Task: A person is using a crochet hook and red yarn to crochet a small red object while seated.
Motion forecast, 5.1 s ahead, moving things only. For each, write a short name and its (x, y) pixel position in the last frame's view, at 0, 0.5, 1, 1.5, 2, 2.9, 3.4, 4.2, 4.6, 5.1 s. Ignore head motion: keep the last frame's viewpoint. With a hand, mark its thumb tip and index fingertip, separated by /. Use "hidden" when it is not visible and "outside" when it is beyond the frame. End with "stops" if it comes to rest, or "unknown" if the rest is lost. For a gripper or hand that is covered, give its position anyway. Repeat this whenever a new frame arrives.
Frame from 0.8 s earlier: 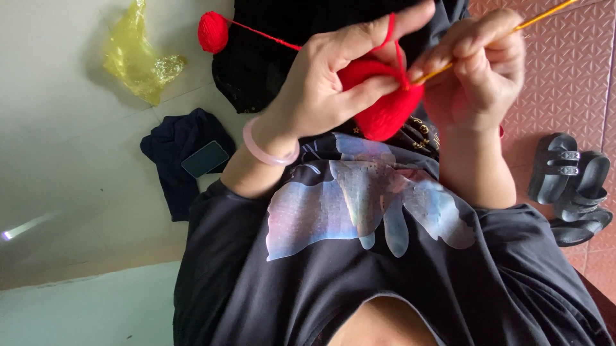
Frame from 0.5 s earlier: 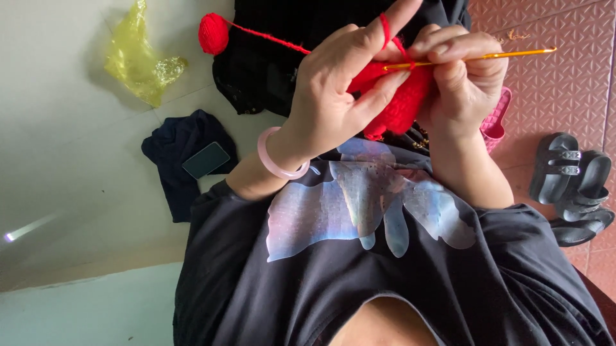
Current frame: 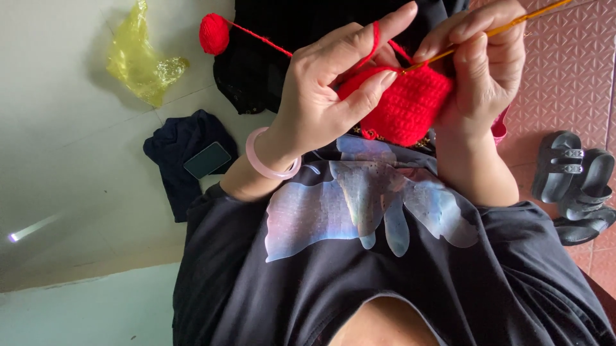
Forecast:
orange crochet hook: (486, 35) (503, 35) (508, 73) (473, 119) (494, 96) (493, 99) (464, 34) (469, 85) (498, 39) (487, 45)
red crocheted piece: (399, 104) (401, 102) (395, 99) (389, 83) (395, 93) (389, 79) (398, 91) (391, 77) (401, 92) (408, 99)
left hand: (391, 71)/(385, 21) (386, 65)/(386, 19) (381, 59)/(388, 27) (392, 65)/(370, 23) (399, 58)/outside (366, 30)/(390, 10) (411, 59)/(406, 10) (400, 57)/(378, 27) (375, 83)/(388, 72) (359, 51)/(381, 16)
right hand: (473, 37)/(463, 37) (482, 37)/(475, 39) (462, 61)/(468, 61) (443, 87)/(439, 72) (468, 80)/(457, 79) (465, 78)/(456, 76) (462, 36)/(442, 41) (419, 77)/(424, 67) (445, 57)/(446, 48) (451, 61)/(450, 53)

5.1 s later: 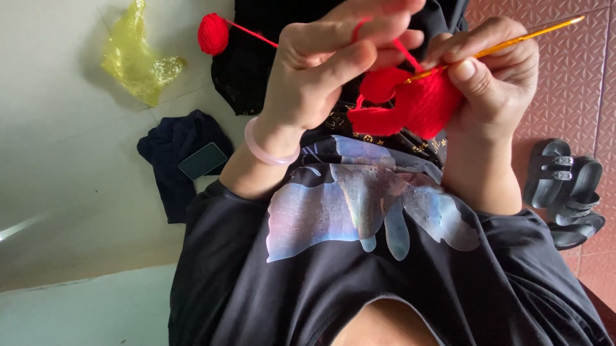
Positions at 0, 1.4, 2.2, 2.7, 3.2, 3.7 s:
orange crochet hook: (494, 49) (493, 51) (491, 106) (503, 123) (520, 86) (497, 63)
red crocheted piece: (414, 101) (404, 86) (383, 101) (377, 114) (378, 112) (412, 102)
left hand: (370, 51)/(394, 16) (408, 70)/outside (402, 84)/outside (392, 99)/(391, 12) (414, 97)/(432, 74) (424, 82)/(434, 28)
right hand: (458, 64)/(456, 56) (464, 47)/(461, 35) (441, 93)/(440, 88) (458, 113)/(450, 105) (476, 88)/(475, 89) (471, 63)/(464, 58)

